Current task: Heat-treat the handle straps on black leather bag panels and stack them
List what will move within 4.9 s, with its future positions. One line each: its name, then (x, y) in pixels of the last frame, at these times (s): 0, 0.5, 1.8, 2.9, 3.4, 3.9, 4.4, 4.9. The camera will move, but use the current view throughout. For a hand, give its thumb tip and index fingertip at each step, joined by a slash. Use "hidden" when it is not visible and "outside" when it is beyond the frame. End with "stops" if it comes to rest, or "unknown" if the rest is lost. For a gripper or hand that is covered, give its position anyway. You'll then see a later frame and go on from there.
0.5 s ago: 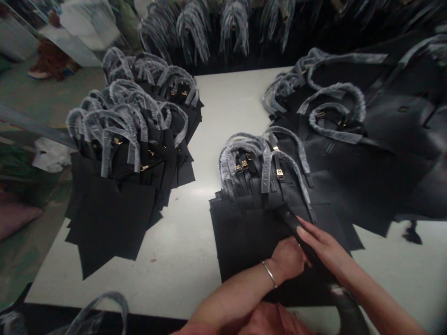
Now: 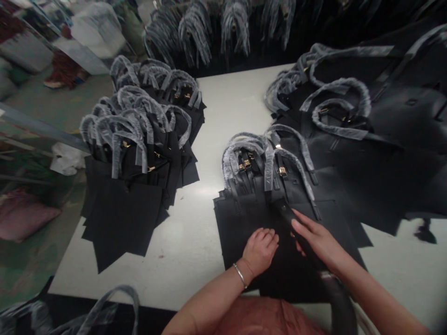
black hot-air nozzle with hose: (302, 237) (280, 242) (277, 238) (287, 251) (287, 251) (288, 255) (318, 261) (313, 256)
left hand: (278, 246)/(280, 237) (286, 254)/(287, 247) (283, 257)/(287, 250) (259, 211)/(255, 212) (260, 242)/(264, 240) (259, 244)/(264, 243) (261, 247)/(266, 245) (275, 220)/(277, 224)
right hand: (292, 223)/(289, 213) (267, 229)/(265, 219) (266, 227)/(263, 215) (276, 236)/(273, 225) (274, 233)/(271, 223) (269, 234)/(266, 224) (310, 239)/(301, 229) (308, 243)/(297, 228)

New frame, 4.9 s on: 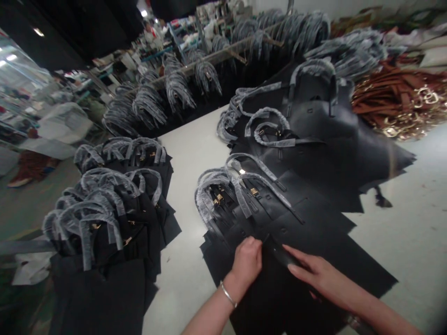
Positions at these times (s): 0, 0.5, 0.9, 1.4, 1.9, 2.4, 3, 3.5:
black hot-air nozzle with hose: (300, 274) (308, 269) (322, 270) (328, 273) (327, 267) (342, 286) (330, 275) (385, 284)
black leather panel with wrapped handle and gold buckle: (307, 274) (305, 263) (312, 269) (314, 279) (314, 276) (315, 278) (313, 274) (309, 278)
left hand: (259, 247)/(263, 250) (260, 196)/(261, 198) (266, 206)/(266, 209) (273, 232)/(273, 235) (278, 237)/(279, 240) (293, 258)/(287, 246) (285, 259)/(284, 245) (300, 225)/(298, 210)
right hand: (288, 262)/(280, 247) (304, 265)/(295, 247) (316, 268)/(308, 246) (314, 267)/(302, 244) (310, 257)/(300, 238) (326, 279)/(313, 256) (312, 266)/(305, 244) (364, 267)/(357, 250)

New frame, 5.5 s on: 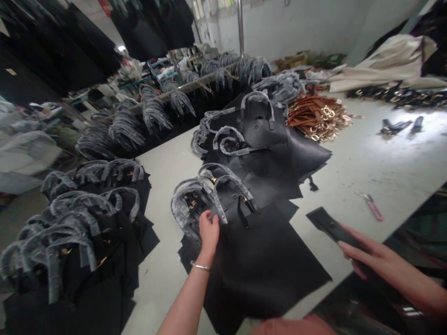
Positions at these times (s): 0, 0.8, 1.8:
black hot-air nozzle with hose: hidden (285, 226) (268, 225)
black leather panel with wrapped handle and gold buckle: (265, 262) (264, 261) (150, 313)
left hand: (220, 215)/(220, 215) (264, 258)/(264, 246) (263, 262)/(266, 252)

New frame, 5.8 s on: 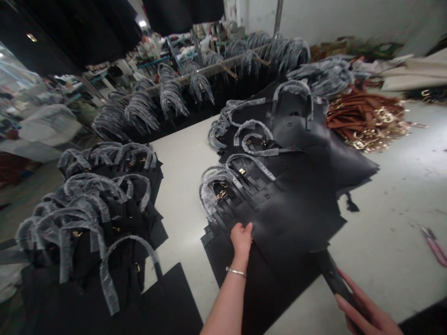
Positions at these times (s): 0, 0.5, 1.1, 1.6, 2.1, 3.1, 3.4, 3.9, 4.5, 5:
black hot-air nozzle with hose: hidden hidden (366, 316) outside (380, 306) (396, 303) (382, 298) (379, 296) (366, 265) (382, 258)
black leather panel with wrapped handle: (290, 228) (271, 272) (262, 287) (267, 273) (270, 273) (271, 272) (273, 270) stops
left hand: (251, 223)/(247, 228) (232, 278)/(226, 288) (283, 279)/(283, 260) (296, 268)/(302, 252) (304, 269)/(306, 256) (326, 242)/(325, 247) (313, 244)/(319, 237) (309, 244)/(316, 237) (312, 245)/(316, 239) (314, 237)/(315, 237)

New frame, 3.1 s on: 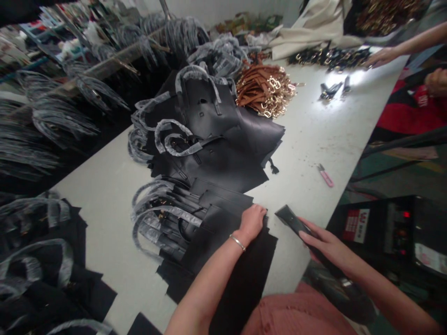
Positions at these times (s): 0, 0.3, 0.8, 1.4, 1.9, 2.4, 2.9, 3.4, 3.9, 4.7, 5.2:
black hot-air nozzle with hose: (307, 236) (299, 239) (296, 238) (285, 219) (293, 208) (306, 226) (300, 227) (289, 223) (272, 210) (296, 236) (289, 233)
left hand: (262, 211)/(264, 214) (254, 218)/(256, 209) (252, 219)/(255, 210) (253, 219)/(254, 213) (254, 211)/(255, 210) (264, 210)/(264, 212) (257, 206)/(255, 204) (257, 217)/(253, 210) (258, 218)/(251, 211) (252, 213)/(253, 212) (252, 213)/(252, 212)
right hand: (298, 231)/(294, 219) (291, 235)/(285, 225) (281, 227)/(275, 223) (271, 211)/(266, 208) (280, 201)/(278, 193) (297, 219)/(295, 209) (289, 220)/(286, 211) (276, 214)/(271, 211) (257, 200)/(255, 204) (280, 225)/(276, 229) (275, 222)/(271, 218)

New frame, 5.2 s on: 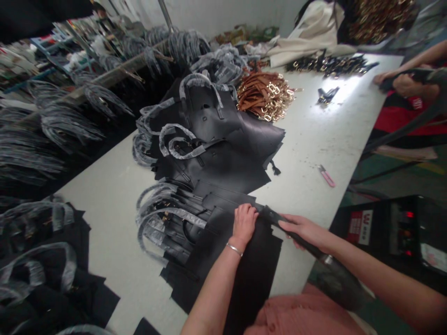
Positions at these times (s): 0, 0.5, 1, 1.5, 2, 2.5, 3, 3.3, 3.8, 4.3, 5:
black hot-air nozzle with hose: (295, 233) (308, 248) (297, 246) (303, 245) (290, 238) (300, 231) (297, 243) (299, 245) (292, 239) (297, 247) (290, 243)
black leather panel with wrapped handle: (232, 263) (229, 275) (208, 293) stops
left hand: (257, 213)/(257, 213) (261, 240)/(251, 241) (258, 247)/(256, 248) (252, 235)/(255, 229) (241, 234)/(237, 224) (265, 228)/(270, 219) (256, 223)/(259, 222) (259, 226)/(259, 222) (255, 223)/(259, 222) (238, 240)/(245, 235) (243, 238)/(246, 237)
right hand: (281, 221)/(276, 218) (295, 243)/(286, 232) (285, 238)/(280, 229) (293, 240)/(289, 229) (276, 228)/(272, 221) (290, 224)/(288, 213) (286, 235)/(280, 225) (286, 238)/(279, 228) (282, 230)/(277, 221) (285, 242)/(279, 231) (274, 234)/(269, 226)

